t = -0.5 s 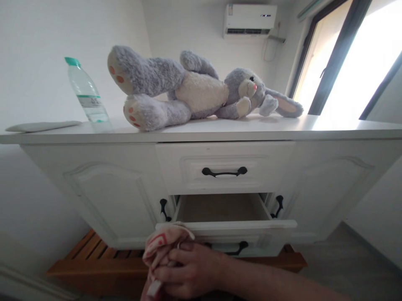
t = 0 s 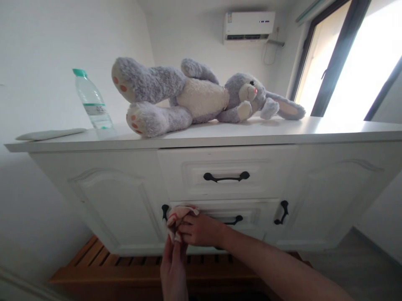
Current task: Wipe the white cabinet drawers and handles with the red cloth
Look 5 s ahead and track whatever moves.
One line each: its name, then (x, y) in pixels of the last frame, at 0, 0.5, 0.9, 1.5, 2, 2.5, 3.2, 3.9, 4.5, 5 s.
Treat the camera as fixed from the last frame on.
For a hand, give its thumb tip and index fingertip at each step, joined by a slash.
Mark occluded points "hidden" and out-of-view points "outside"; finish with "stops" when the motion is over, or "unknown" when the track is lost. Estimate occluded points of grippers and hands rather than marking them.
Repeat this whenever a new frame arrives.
red and white cloth: (180, 219) (208, 208) (254, 205) (260, 224) (216, 229) (183, 213) (204, 208) (260, 214) (207, 223) (218, 212)
left hand: (177, 238)/(175, 231) (208, 217)/(206, 212) (255, 215)/(253, 207) (260, 233)/(260, 229) (213, 237)/(215, 233) (178, 222)/(180, 217) (198, 216)/(201, 211) (255, 228)/(254, 212) (199, 241)/(205, 223) (211, 230)/(212, 210)
right hand: (184, 237)/(183, 235) (210, 224)/(202, 215) (256, 219)/(245, 211) (259, 239)/(252, 232) (214, 246)/(209, 237) (181, 231)/(176, 223) (200, 227)/(193, 216) (254, 232)/(244, 222) (202, 242)/(198, 229) (213, 228)/(207, 216)

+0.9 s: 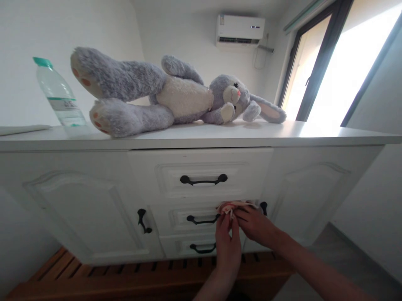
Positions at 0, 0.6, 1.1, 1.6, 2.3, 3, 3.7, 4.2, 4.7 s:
red and white cloth: (234, 207) (241, 225) (198, 233) (161, 218) (183, 212) (240, 216) (187, 227) (197, 215) (205, 217)
left hand: (233, 218)/(233, 210) (240, 235)/(241, 231) (193, 242)/(196, 237) (154, 228)/(158, 222) (175, 221)/(180, 215) (234, 231)/(234, 214) (177, 247)/(185, 227) (189, 235)/(191, 214) (188, 235)/(189, 216)
right hand: (234, 222)/(225, 214) (241, 241)/(234, 234) (195, 250)/(190, 241) (158, 237)/(153, 229) (178, 232)/(172, 220) (233, 235)/(225, 225) (181, 247)/(178, 233) (191, 233)/(186, 220) (194, 228)/(190, 220)

